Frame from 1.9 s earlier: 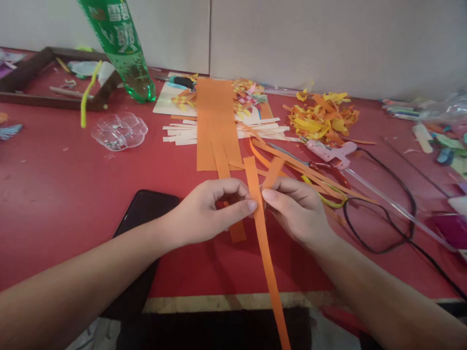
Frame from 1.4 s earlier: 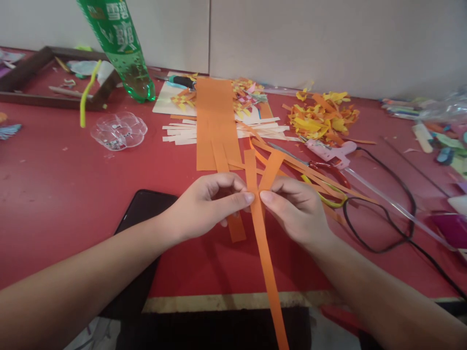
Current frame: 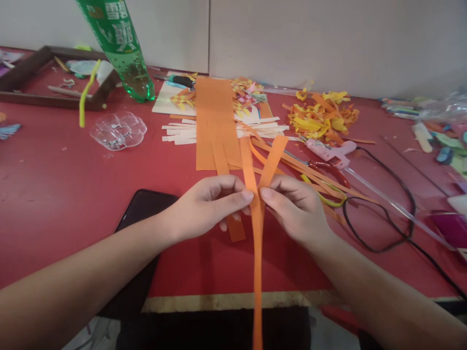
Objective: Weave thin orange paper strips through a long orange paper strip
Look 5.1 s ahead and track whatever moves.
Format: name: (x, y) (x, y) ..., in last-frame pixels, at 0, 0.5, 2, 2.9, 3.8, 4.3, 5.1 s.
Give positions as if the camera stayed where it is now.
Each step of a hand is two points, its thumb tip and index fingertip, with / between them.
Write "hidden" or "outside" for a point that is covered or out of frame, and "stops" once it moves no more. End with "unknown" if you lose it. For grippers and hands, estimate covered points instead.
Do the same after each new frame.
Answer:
long orange paper strip with lengthwise split: (258, 219) (257, 216) (259, 210) (255, 207) (256, 206) stops
left hand: (257, 197)/(249, 208) (257, 198)/(250, 210) (260, 200)/(249, 212) (259, 202)/(248, 216) (256, 197)/(244, 210) stops
right hand: (260, 188)/(263, 206) (255, 199)/(259, 210) (257, 191)/(261, 204) (258, 191)/(262, 204) (255, 191)/(266, 207) stops

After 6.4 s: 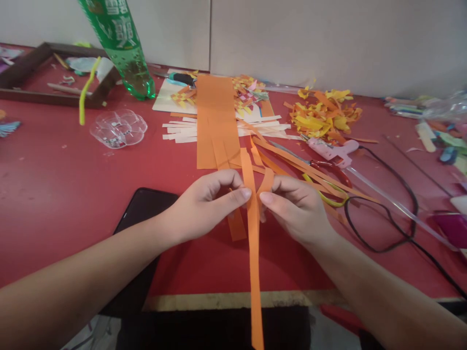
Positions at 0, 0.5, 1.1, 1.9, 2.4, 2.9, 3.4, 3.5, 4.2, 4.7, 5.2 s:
long orange paper strip with lengthwise split: (254, 199) (255, 197) (255, 197) (254, 191) (252, 188) (251, 182) (249, 180) (248, 179) (245, 177) (247, 175) (247, 169)
left hand: (255, 190)/(244, 205) (257, 198)/(253, 210) (258, 192)/(251, 207) (260, 198)/(249, 212) (264, 198)/(255, 212) (259, 205)/(253, 213) (264, 203)/(254, 214) (260, 201)/(253, 213) (254, 193)/(249, 206) (259, 208)/(250, 217) (264, 205)/(258, 218)

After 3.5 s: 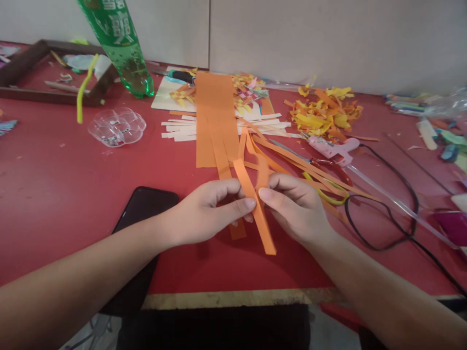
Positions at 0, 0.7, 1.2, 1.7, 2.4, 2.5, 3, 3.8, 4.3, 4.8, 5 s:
long orange paper strip with lengthwise split: (248, 178) (245, 175) (247, 173) (247, 167) (246, 164) (247, 164) (247, 161) (252, 153) (251, 162) (299, 158) (298, 174)
left hand: (260, 200)/(253, 212) (253, 192)/(249, 204) (259, 206)/(250, 216) (264, 203)/(257, 217) (256, 200)/(252, 214) (255, 198)/(253, 214) (258, 195)/(255, 212) (249, 182)/(238, 195) (262, 204)/(244, 213) (252, 198)/(241, 211) (249, 195)/(240, 209)
right hand: (257, 189)/(266, 205) (258, 188)/(271, 204) (257, 193)/(268, 209) (262, 185)/(271, 203) (260, 185)/(271, 204) (259, 184)/(270, 205) (259, 192)/(259, 205) (267, 183)/(270, 196) (251, 186)/(263, 184) (372, 164)/(361, 170) (351, 194)/(342, 198)

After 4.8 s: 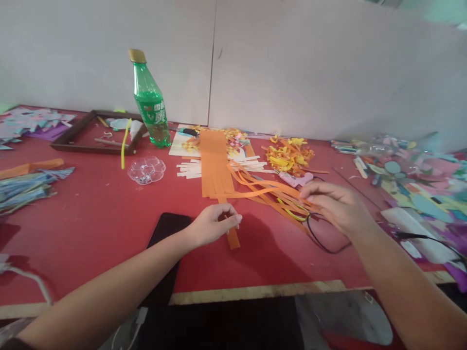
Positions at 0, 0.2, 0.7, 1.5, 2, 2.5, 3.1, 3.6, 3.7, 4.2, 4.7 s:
long orange paper strip with lengthwise split: (270, 191) (274, 200) (270, 193) hidden hidden hidden hidden hidden hidden hidden hidden
wider orange paper strip: (223, 199) (223, 199) (223, 199) (231, 214) (237, 195) (245, 195) (249, 192) (250, 193) (250, 191) (244, 205) (254, 205)
left hand: (242, 217)/(236, 227) (241, 215)/(235, 225) (234, 216)/(234, 217) (219, 198)/(223, 200) (222, 189)/(218, 184) (216, 187)/(194, 172) (223, 193)/(213, 190) (227, 197)/(218, 194) (226, 197)/(219, 194) (232, 202)/(224, 200) (232, 207)/(228, 205)
right hand: (305, 195)/(301, 198) (306, 213)/(303, 216) (256, 195)/(254, 191) (231, 220)/(223, 202) (243, 205)/(235, 195) (261, 197)/(255, 184) (271, 189)/(265, 188) (256, 189)/(257, 201) (255, 190)/(255, 204) (253, 205)/(243, 198) (240, 219)/(234, 206)

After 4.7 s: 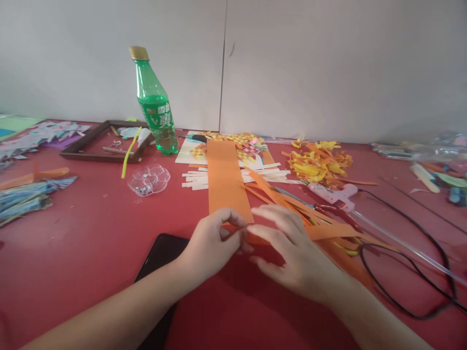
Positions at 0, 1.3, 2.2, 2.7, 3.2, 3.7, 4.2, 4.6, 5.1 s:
wider orange paper strip: (281, 233) (283, 220) (300, 230) (297, 235) (296, 231) (296, 230) (297, 230) (298, 231) (303, 226)
left hand: (247, 231)/(242, 228) (242, 227)/(242, 232) (260, 248)/(254, 231) (259, 244)/(256, 234) (257, 242)/(258, 236) (261, 242)/(261, 235) (260, 241)/(258, 235) (258, 242)/(255, 233) (246, 228)/(230, 223)
right hand: (258, 249)/(250, 231) (276, 244)/(276, 247) (258, 239)/(260, 246) (259, 241)/(261, 247) (260, 240)/(263, 245) (263, 236)/(266, 245) (265, 235)/(267, 246) (260, 237)/(266, 248) (268, 226)/(272, 238)

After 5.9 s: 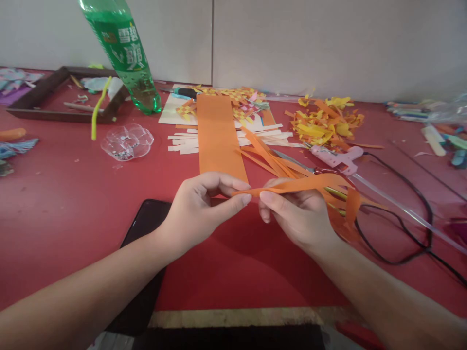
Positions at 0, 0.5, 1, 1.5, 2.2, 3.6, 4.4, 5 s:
wider orange paper strip: (303, 184) (301, 188) (298, 187) (293, 190) (293, 185) (292, 186) (286, 182) (287, 183)
left hand: (250, 195)/(248, 192) (251, 197)/(249, 189) (250, 195)/(249, 190) (253, 199)/(251, 192) (253, 201)/(252, 195) (255, 201)/(254, 197) (256, 204)/(254, 212) (256, 206)/(251, 214)

